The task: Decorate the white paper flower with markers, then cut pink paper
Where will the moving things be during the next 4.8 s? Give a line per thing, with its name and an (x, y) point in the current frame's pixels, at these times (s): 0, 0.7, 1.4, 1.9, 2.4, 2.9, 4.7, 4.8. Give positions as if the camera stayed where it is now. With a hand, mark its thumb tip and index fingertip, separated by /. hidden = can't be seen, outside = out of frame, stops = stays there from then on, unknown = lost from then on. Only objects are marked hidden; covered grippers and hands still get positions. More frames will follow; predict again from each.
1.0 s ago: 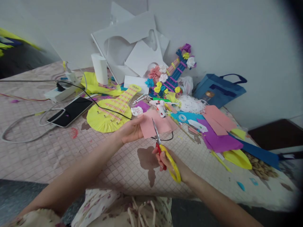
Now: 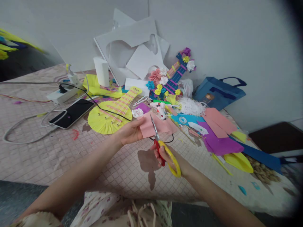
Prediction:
scissors with red and yellow handles: (160, 144) (159, 142) (159, 143) (158, 140) (157, 140) (165, 145) hidden (202, 115)
large pink paper sheet: (157, 125) (156, 126) (156, 126) (157, 127) (159, 127) (166, 128) hidden (221, 109)
left hand: (145, 120)/(152, 119) (143, 118)/(151, 118) (144, 119)/(151, 118) (145, 119)/(152, 119) (145, 120)/(153, 119) (142, 116)/(150, 118) (150, 121)/(155, 124) (153, 121)/(158, 124)
right hand: (159, 146)/(154, 152) (156, 145)/(155, 152) (156, 145)/(154, 154) (156, 142)/(154, 151) (154, 142)/(154, 150) (163, 151)/(163, 155) unknown

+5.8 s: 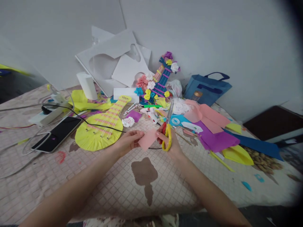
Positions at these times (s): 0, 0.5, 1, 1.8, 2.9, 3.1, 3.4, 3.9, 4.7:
scissors with red and yellow handles: (168, 127) (162, 132) (162, 134) (156, 137) (166, 131) (159, 137) (154, 143) (151, 144) (150, 143)
small pink paper piece: (148, 139) (146, 144) (139, 131) (132, 121) (144, 131) (138, 126) (132, 119) (132, 118) (134, 120)
left hand: (145, 133)/(142, 136) (149, 142)/(144, 144) (139, 128)/(137, 129) (131, 122)/(133, 119) (140, 130)/(142, 129) (134, 125)/(136, 123) (127, 119)/(131, 115) (125, 117)/(130, 112) (128, 119)/(134, 115)
right hand: (156, 133)/(161, 132) (152, 138)/(157, 137) (156, 136)/(154, 139) (155, 140)/(151, 145) (158, 135)/(155, 137) (156, 138)/(150, 143) (150, 146)/(147, 151) (146, 151)/(148, 153) (144, 150)/(147, 151)

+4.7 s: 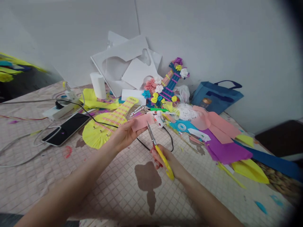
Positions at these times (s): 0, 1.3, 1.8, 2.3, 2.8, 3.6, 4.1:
scissors with red and yellow handles: (156, 147) (155, 147) (156, 146) (156, 145) (160, 141) (170, 135) (159, 144)
small pink paper piece: (142, 122) (143, 124) (144, 126) (143, 128) (144, 130) (153, 139) (139, 120)
left hand: (136, 120)/(142, 116) (138, 121)/(143, 118) (140, 123)/(145, 121) (140, 124)/(146, 121) (143, 127)/(150, 125) (150, 139)/(149, 139) (135, 121)/(136, 122)
right hand: (150, 153)/(152, 155) (148, 151)/(151, 155) (152, 148)/(150, 154) (150, 147)/(152, 154) (155, 143)/(156, 150) (159, 141)/(163, 140) (154, 148)/(154, 151)

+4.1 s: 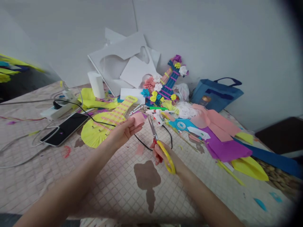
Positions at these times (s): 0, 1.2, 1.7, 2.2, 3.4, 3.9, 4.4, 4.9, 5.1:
scissors with red and yellow handles: (158, 143) (154, 146) (153, 145) hidden (154, 145) (157, 143) (163, 139) (165, 137) (167, 136)
small pink paper piece: (138, 119) (141, 122) (141, 122) (141, 121) (143, 128) (142, 129) (151, 146) stops
left hand: (134, 120)/(134, 121) (137, 122)/(137, 123) (137, 122)/(137, 123) (136, 122)/(136, 123) (140, 127)/(141, 128) (140, 129)/(142, 130) (152, 146)/(149, 146) (153, 144)/(149, 143) (153, 147)/(149, 141)

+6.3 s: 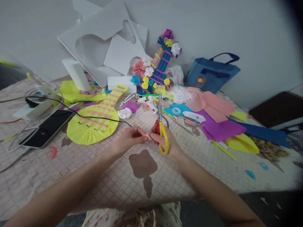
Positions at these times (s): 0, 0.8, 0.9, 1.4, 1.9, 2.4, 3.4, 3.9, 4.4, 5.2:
left hand: (150, 139)/(145, 138) (149, 138)/(144, 133) (149, 139)/(144, 132) (149, 140)/(144, 131) (150, 136)/(148, 139) (150, 136)/(148, 139) (146, 129)/(150, 138) (147, 132)/(149, 139) (148, 134)/(147, 138) (149, 135)/(148, 139)
right hand: (149, 134)/(153, 132) (149, 134)/(154, 132) (149, 134)/(154, 132) (147, 135)/(152, 133) (149, 133)/(153, 132) (150, 133)/(153, 133) (151, 131)/(156, 130) (152, 131)/(156, 130) (153, 128)/(155, 131) (150, 133)/(154, 131)

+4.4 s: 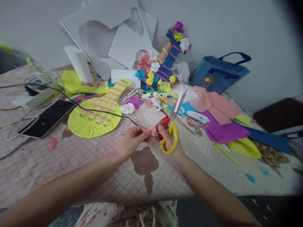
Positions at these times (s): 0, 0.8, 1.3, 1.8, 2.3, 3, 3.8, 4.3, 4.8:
scissors with red and yellow handles: (171, 122) (170, 124) (170, 124) (169, 124) (167, 124) (168, 123) (167, 123) (162, 126) (151, 133)
small pink paper piece: (153, 131) (151, 132) (151, 132) (151, 133) (150, 133) (151, 133) (151, 130) (141, 123) (136, 109)
left hand: (153, 131)/(150, 135) (154, 133)/(151, 136) (153, 133)/(152, 135) (153, 133)/(151, 137) (156, 137)/(154, 139) (157, 139)/(155, 141) (150, 128)/(147, 133) (145, 120)/(142, 124) (134, 108)/(133, 112)
right hand: (158, 125)/(159, 129) (155, 130)/(159, 129) (155, 130)/(159, 129) (154, 131)/(159, 128) (154, 131)/(159, 127) (154, 130)/(159, 127) (153, 128)/(157, 129) (153, 131)/(153, 131) (145, 142)/(147, 141)

